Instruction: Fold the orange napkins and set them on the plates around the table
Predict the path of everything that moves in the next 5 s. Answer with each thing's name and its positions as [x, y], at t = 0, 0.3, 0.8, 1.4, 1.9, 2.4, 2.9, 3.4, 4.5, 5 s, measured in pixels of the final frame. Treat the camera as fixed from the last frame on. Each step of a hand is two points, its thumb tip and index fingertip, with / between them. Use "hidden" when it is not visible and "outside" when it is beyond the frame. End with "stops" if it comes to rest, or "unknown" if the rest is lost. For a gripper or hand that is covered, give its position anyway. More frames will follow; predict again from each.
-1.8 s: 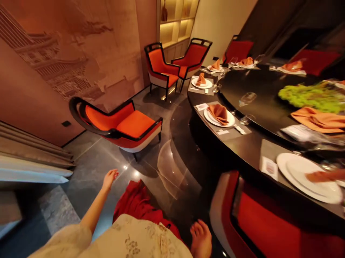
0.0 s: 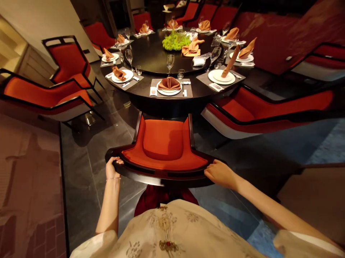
red armchair with black frame: [163, 149] [170, 128] [126, 97] stops
red armchair with black frame: [49, 100] [49, 100] [49, 100] [49, 100] [57, 93] [59, 96] [71, 103] [86, 102] [157, 130] [157, 130]
left hand: [118, 157]/[115, 159] [138, 129]/[136, 131] [112, 122]/[117, 125] [27, 109]/[30, 111] outside outside [12, 77]/[15, 74] [42, 71]/[45, 68] [49, 73]/[50, 74] unknown
right hand: [206, 170]/[210, 175] [212, 139]/[218, 145] [137, 115]/[140, 118] [71, 106]/[74, 108] outside [3, 90]/[12, 91] [21, 98]/[27, 99] [43, 98]/[46, 100] [69, 66]/[71, 68] [59, 69]/[62, 70]

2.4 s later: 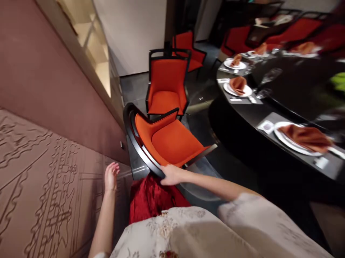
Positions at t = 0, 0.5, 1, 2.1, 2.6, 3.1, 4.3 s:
red armchair with black frame: [164, 142] [187, 162] [230, 178] [269, 205] stops
red armchair with black frame: [167, 86] [167, 86] [167, 86] [167, 86] [170, 84] [170, 87] [166, 72]
left hand: [114, 165]/[115, 163] [154, 136]/[153, 126] [214, 139]/[211, 128] [164, 109]/[164, 110] unknown
right hand: [162, 182]/[162, 173] [222, 232]/[216, 222] outside [204, 109]/[204, 110] [150, 91]/[153, 92] [162, 104]/[162, 102] [150, 74]/[150, 78]

